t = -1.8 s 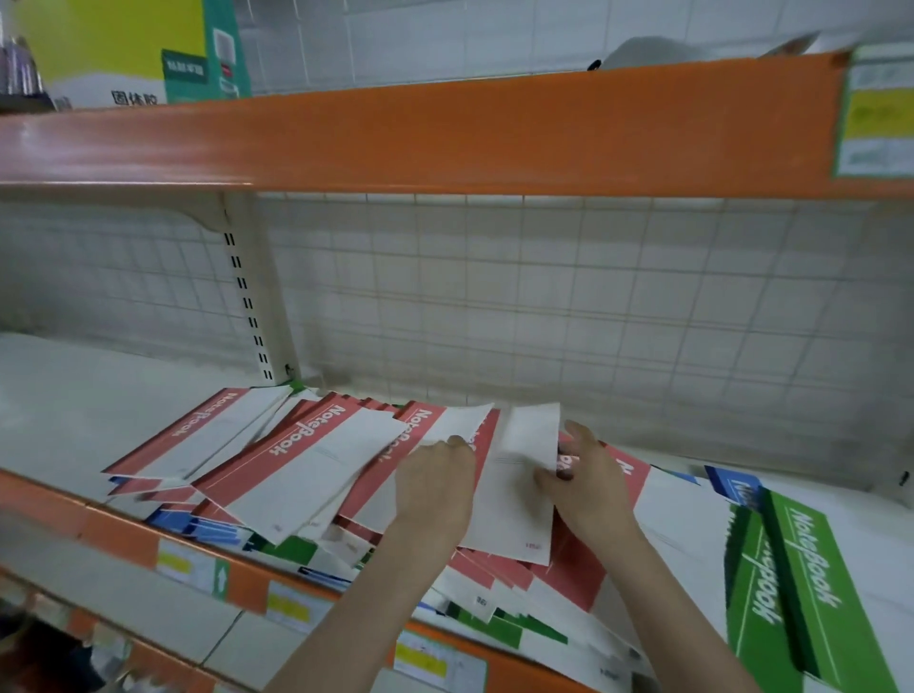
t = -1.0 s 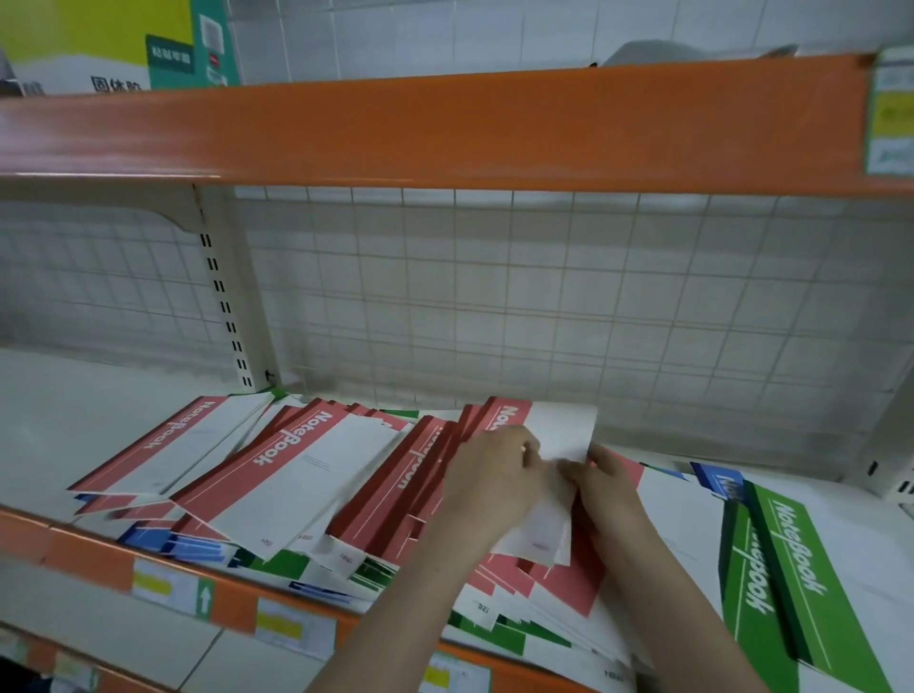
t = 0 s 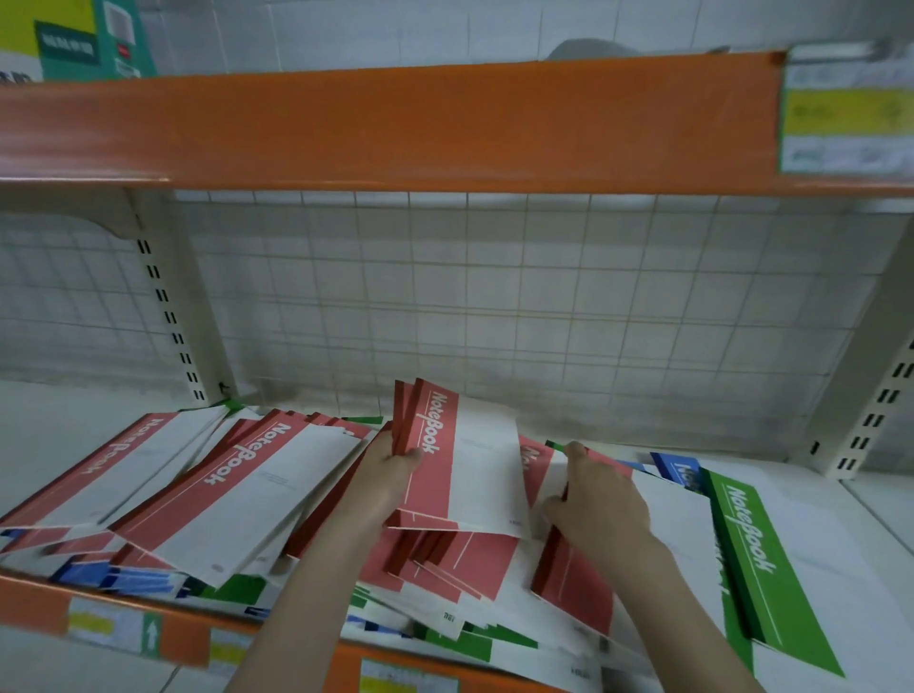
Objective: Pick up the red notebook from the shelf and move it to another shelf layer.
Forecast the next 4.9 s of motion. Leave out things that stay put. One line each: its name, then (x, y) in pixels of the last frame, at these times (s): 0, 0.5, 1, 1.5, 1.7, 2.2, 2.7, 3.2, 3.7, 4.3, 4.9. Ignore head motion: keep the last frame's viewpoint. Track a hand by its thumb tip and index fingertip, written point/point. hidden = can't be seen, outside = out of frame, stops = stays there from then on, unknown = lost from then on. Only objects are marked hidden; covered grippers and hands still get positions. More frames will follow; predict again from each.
bunch of red and white notebooks: (458, 462) (501, 490) (547, 486) (585, 513) (583, 514) (584, 508) (546, 499) (512, 425) (506, 427) (661, 471) outside
left hand: (423, 447)/(427, 431) (487, 431)/(504, 428) (496, 501)/(520, 446) (498, 469)/(508, 479) (477, 498)/(484, 471) (504, 451)/(514, 446) (515, 487)/(509, 439) (473, 406)/(467, 373) (486, 422)/(467, 393) (601, 418)/(615, 435) outside
right hand: (559, 491)/(566, 461) (516, 423)/(503, 399) (505, 459)/(460, 425) (513, 436)/(511, 456) (517, 444)/(512, 456) (522, 436)/(516, 454) (566, 427)/(572, 406) (545, 381)/(539, 386) (542, 418)/(532, 450) (729, 450)/(720, 475) outside

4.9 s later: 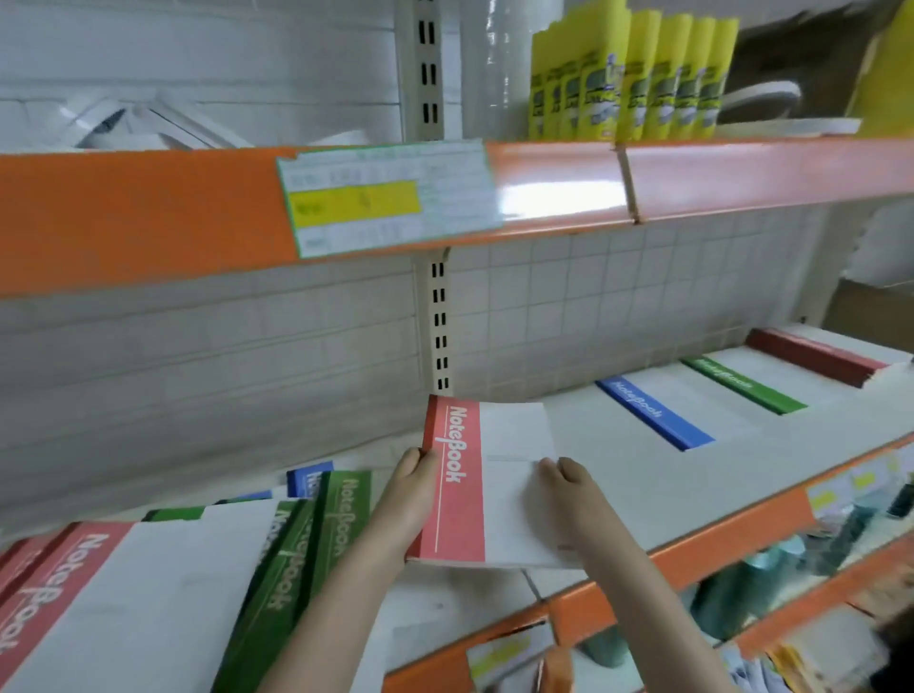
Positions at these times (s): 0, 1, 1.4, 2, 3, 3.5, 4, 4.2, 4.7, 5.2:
bunch of red and white notebooks: (494, 483) outside outside outside (882, 325) (863, 332) (866, 333) (862, 334) stops
left hand: (435, 440)/(449, 453) (863, 457)/(859, 475) (892, 401)/(888, 414) (857, 354)/(854, 364) (811, 331)/(816, 345) (800, 334)/(804, 351) (801, 332)/(813, 347) (800, 334)/(800, 349) (793, 340)/(798, 356) (793, 340)/(814, 343)
right hand: (548, 457)/(542, 483) outside outside outside (864, 318)/(886, 327) (848, 324)/(846, 334) (845, 330)/(853, 339) (845, 331)/(855, 341) (841, 324)/(829, 338) (838, 328)/(828, 343)

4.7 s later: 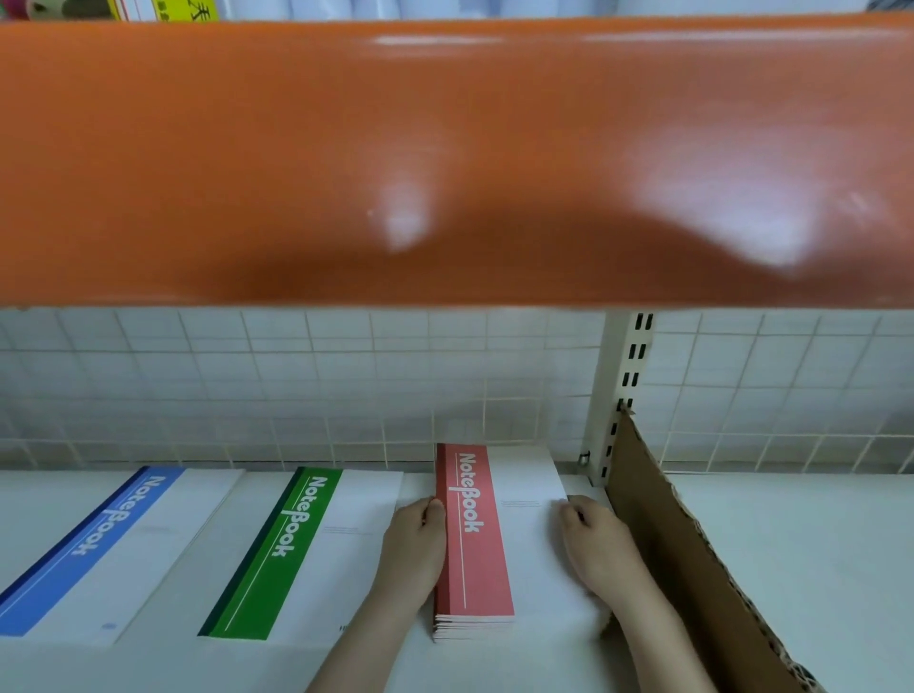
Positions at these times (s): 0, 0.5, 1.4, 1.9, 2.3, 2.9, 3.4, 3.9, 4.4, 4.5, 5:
bunch of red and white notebooks: (508, 530) (508, 529) (498, 531) (479, 537) hidden hidden hidden hidden hidden hidden hidden
left hand: (431, 495)/(451, 525) (428, 495)/(453, 515) (441, 481)/(427, 454) (231, 536)/(237, 504) outside outside outside outside outside outside outside
right hand: (565, 491)/(559, 509) (560, 497)/(558, 517) (549, 496)/(564, 459) (270, 537)/(287, 490) outside outside outside outside outside outside outside

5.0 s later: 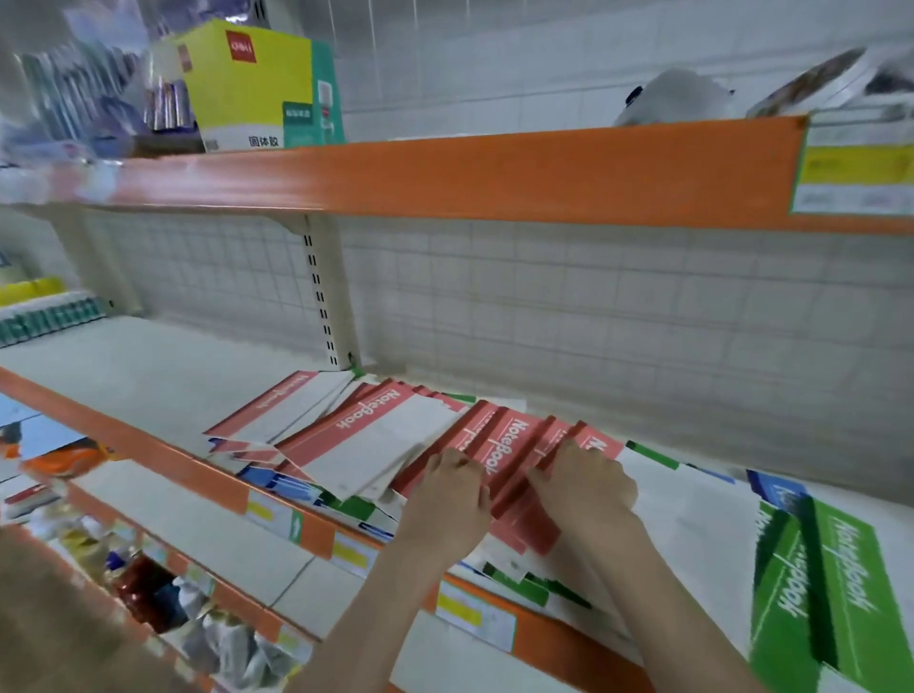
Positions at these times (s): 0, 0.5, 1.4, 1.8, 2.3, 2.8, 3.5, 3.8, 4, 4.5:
bunch of red and white notebooks: (557, 500) (567, 501) (537, 497) (521, 483) (515, 485) (507, 482) (509, 383) (489, 399) (490, 397) (558, 430)
left hand: (484, 477)/(483, 464) (531, 479)/(506, 466) (493, 455)/(488, 440) (464, 439)/(486, 418) (476, 440)/(498, 419) (478, 409)/(494, 424) (460, 391)/(457, 356) (460, 384)/(457, 364) (474, 411)/(457, 390) (502, 393)/(512, 401)
right hand: (528, 457)/(568, 447) (586, 444)/(585, 409) (522, 424)/(516, 432) (512, 417)/(514, 409) (492, 426)/(509, 436) (486, 406)/(492, 387) (541, 381)/(536, 391) (524, 379)/(524, 401) (528, 401)/(528, 420) (609, 411)/(601, 429)

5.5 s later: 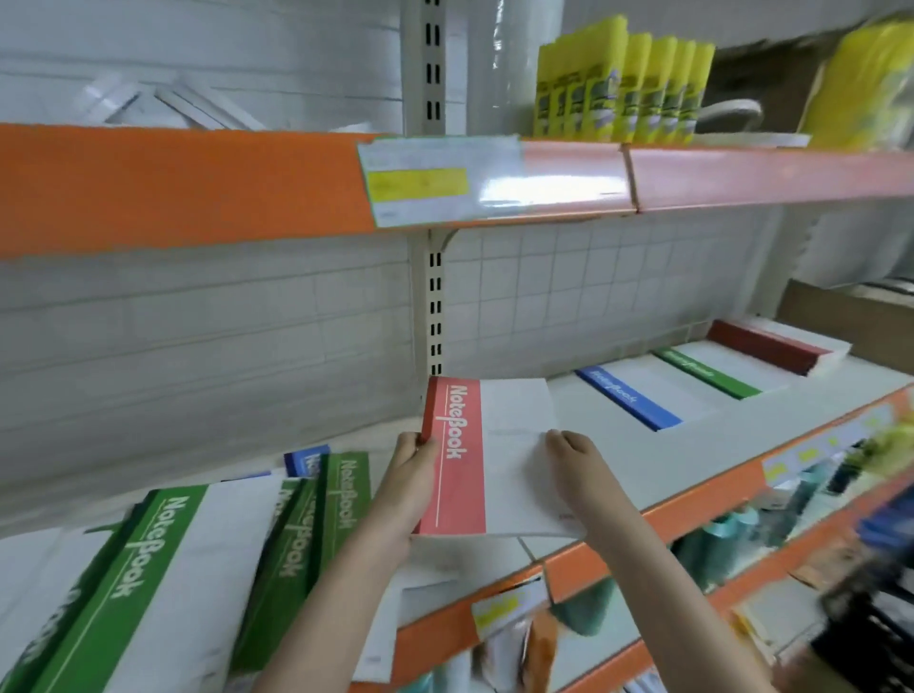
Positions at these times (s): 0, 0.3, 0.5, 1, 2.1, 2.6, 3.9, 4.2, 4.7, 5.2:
bunch of red and white notebooks: (494, 457) (636, 454) (745, 475) outside (871, 341) (847, 316) (814, 325) stops
left hand: (435, 427)/(446, 435) (568, 423)/(576, 435) (680, 434)/(679, 448) (872, 449)/(866, 455) (820, 323)/(809, 332) (781, 321)/(787, 326) (755, 330)/(753, 347) (757, 326)/(754, 345) (755, 325)/(744, 330) (756, 323)/(748, 330)
right hand: (554, 428)/(541, 443) (689, 432)/(674, 444) (797, 463)/(782, 478) outside (885, 334)/(865, 350) (834, 309)/(833, 322) (797, 321)/(800, 329) (794, 323)/(798, 335) (790, 325)/(797, 335) (791, 321)/(788, 335)

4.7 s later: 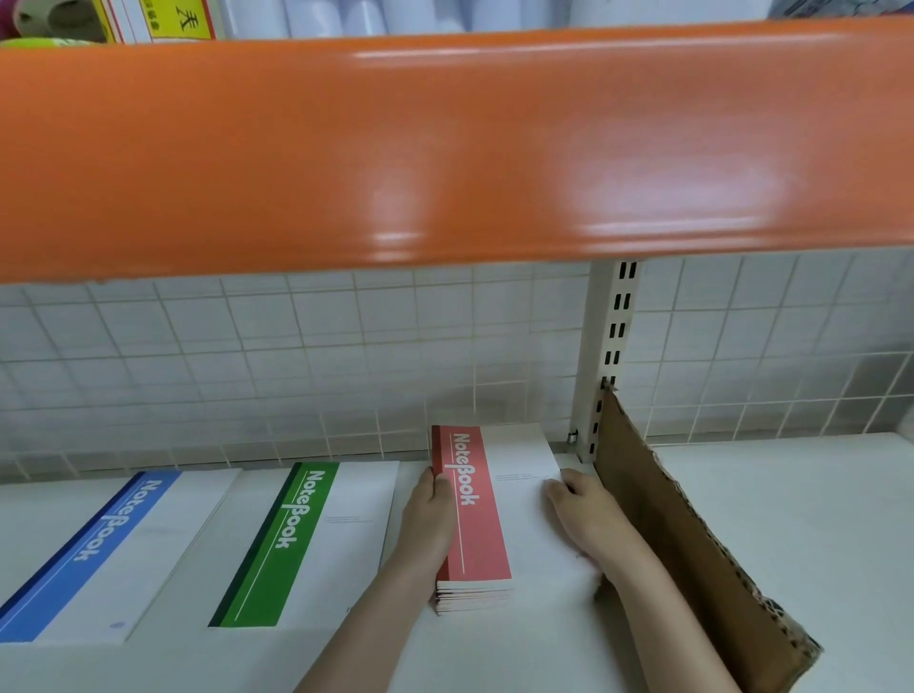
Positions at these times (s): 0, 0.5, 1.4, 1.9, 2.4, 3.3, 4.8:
bunch of red and white notebooks: (504, 503) (503, 503) (449, 496) hidden hidden hidden hidden
left hand: (438, 466)/(452, 465) (433, 462)/(451, 469) (21, 595)/(15, 555) outside outside unknown
right hand: (551, 477)/(555, 502) (535, 471)/(545, 495) (153, 526)/(181, 486) outside outside outside outside

